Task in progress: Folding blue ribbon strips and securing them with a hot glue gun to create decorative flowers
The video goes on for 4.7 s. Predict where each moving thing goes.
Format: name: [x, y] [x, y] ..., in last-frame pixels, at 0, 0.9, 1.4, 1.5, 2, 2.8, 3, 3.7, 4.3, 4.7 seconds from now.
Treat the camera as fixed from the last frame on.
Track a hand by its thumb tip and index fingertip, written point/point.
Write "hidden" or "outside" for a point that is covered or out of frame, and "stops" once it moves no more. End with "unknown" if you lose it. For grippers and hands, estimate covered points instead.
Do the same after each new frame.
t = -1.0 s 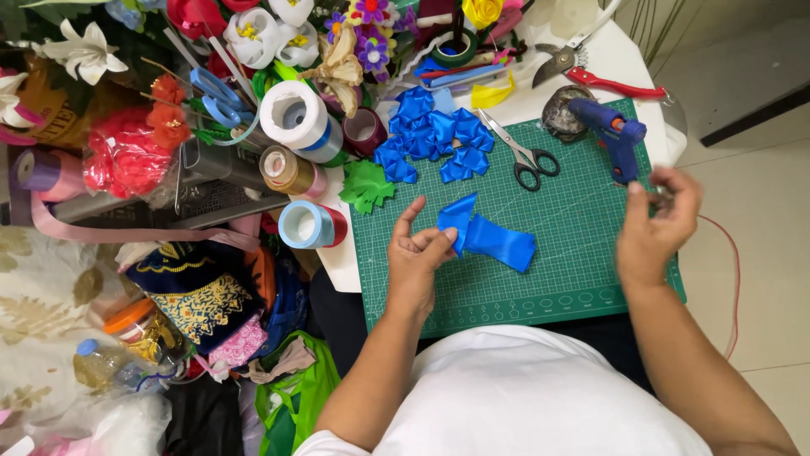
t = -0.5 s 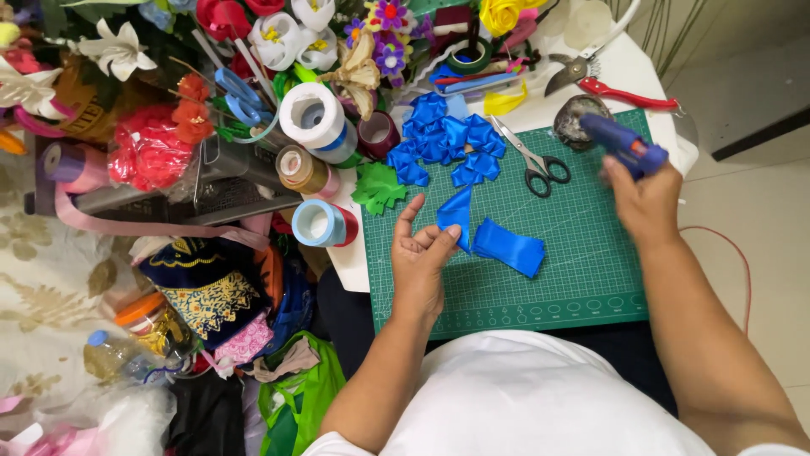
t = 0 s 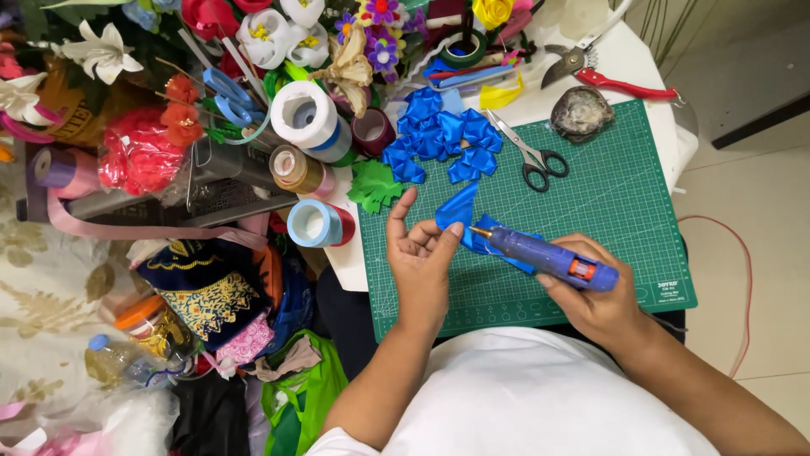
blue hot glue gun: [554, 258] [554, 259] [559, 256] [568, 257] [568, 255] [568, 254] [560, 237] [623, 134] stops
folded blue satin ribbon piece: [457, 209] [463, 208] [462, 212] [462, 212] [469, 214] [469, 213] [466, 215] [459, 213] [479, 220] [479, 220]
left hand: [458, 227]/[411, 193] [465, 230]/[412, 192] [462, 230]/[410, 193] [463, 231]/[409, 194] [468, 234]/[416, 197] [468, 235]/[416, 198] [466, 234]/[415, 197] [459, 229]/[424, 196] [478, 238]/[440, 205] [480, 242]/[435, 209]
right hand: [539, 273]/[544, 263] [541, 268]/[550, 263] [545, 265]/[554, 262] [550, 262]/[559, 259] [549, 261]/[560, 258] [548, 259]/[558, 257] [545, 250]/[561, 244] [594, 152]/[678, 97] [489, 259]/[491, 253] [495, 243]/[499, 242]

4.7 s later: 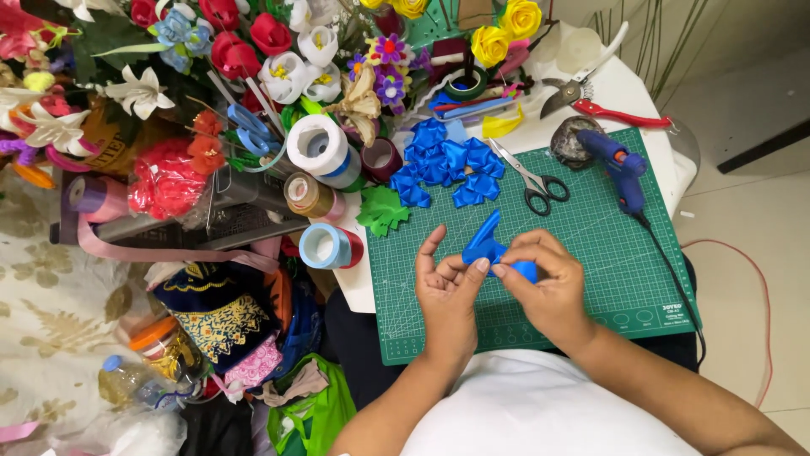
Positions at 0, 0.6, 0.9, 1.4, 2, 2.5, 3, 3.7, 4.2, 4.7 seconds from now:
folded blue satin ribbon piece: [482, 242] [486, 246] [487, 248] [480, 249] [491, 256] [491, 268] [489, 268] [485, 259] [481, 255] [460, 158]
left hand: [484, 262]/[441, 231] [486, 267]/[439, 227] [489, 268]/[440, 227] [479, 265]/[430, 225] [495, 281]/[441, 222] [486, 261]/[450, 214] [479, 258]/[446, 219] [493, 274]/[454, 225] [491, 263]/[454, 219] [469, 257]/[397, 214]
right hand: [498, 264]/[502, 262] [486, 269]/[488, 256] [491, 267]/[489, 260] [507, 249]/[500, 235] [513, 233]/[513, 224] [506, 259]/[499, 255] [509, 264]/[497, 264] [502, 264]/[499, 258] [498, 254]/[498, 251] [469, 159]/[467, 157]

